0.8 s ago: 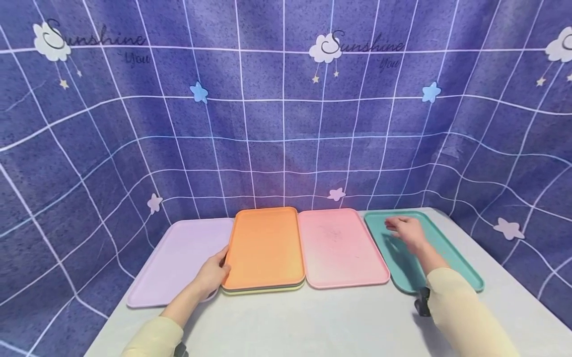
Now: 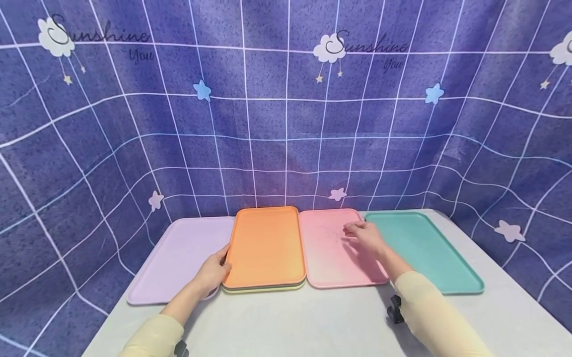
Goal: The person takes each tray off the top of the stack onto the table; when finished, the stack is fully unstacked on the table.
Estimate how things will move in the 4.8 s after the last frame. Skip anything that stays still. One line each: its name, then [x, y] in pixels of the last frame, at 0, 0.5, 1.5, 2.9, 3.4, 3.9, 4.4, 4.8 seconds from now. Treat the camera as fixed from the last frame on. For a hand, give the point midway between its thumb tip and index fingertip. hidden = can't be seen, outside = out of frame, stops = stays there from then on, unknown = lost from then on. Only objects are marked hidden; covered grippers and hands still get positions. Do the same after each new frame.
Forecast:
right hand: [341, 225] [329, 228] [309, 234] [293, 241] [292, 245] [293, 246] [294, 246] [297, 243]

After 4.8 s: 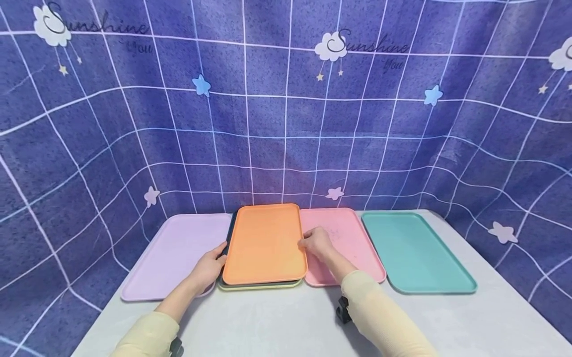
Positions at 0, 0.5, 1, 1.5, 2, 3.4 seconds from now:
orange tray: [267, 242] [268, 242] [273, 241] [279, 242] [288, 244] [334, 259]
right hand: [295, 241] [294, 234] [297, 233] [302, 233] [312, 235] [360, 250]

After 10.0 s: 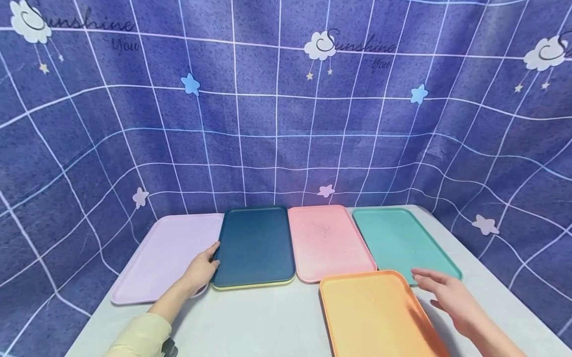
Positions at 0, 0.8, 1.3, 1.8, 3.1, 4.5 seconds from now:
left hand: [212, 251] [213, 252] [213, 252] [212, 252] [212, 246] [214, 235]
right hand: [407, 274] [347, 257] [321, 248] [308, 241] [290, 241] [289, 247]

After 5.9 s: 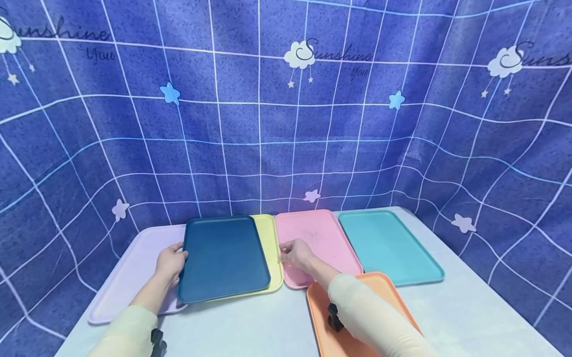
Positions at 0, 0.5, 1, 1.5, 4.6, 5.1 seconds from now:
dark blue tray: [223, 257] [228, 262] [232, 269] [233, 287] hidden hidden
left hand: [179, 248] [185, 252] [189, 257] [187, 271] unknown

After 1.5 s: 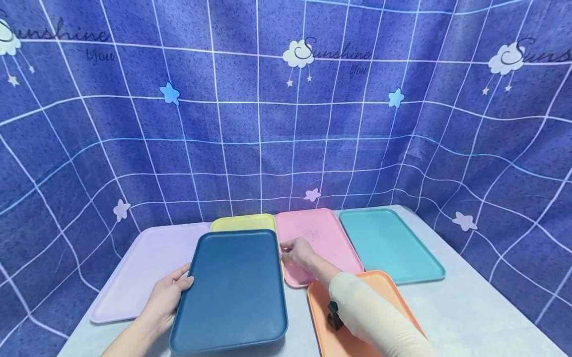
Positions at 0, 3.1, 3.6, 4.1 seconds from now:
dark blue tray: [233, 287] hidden hidden [257, 332]

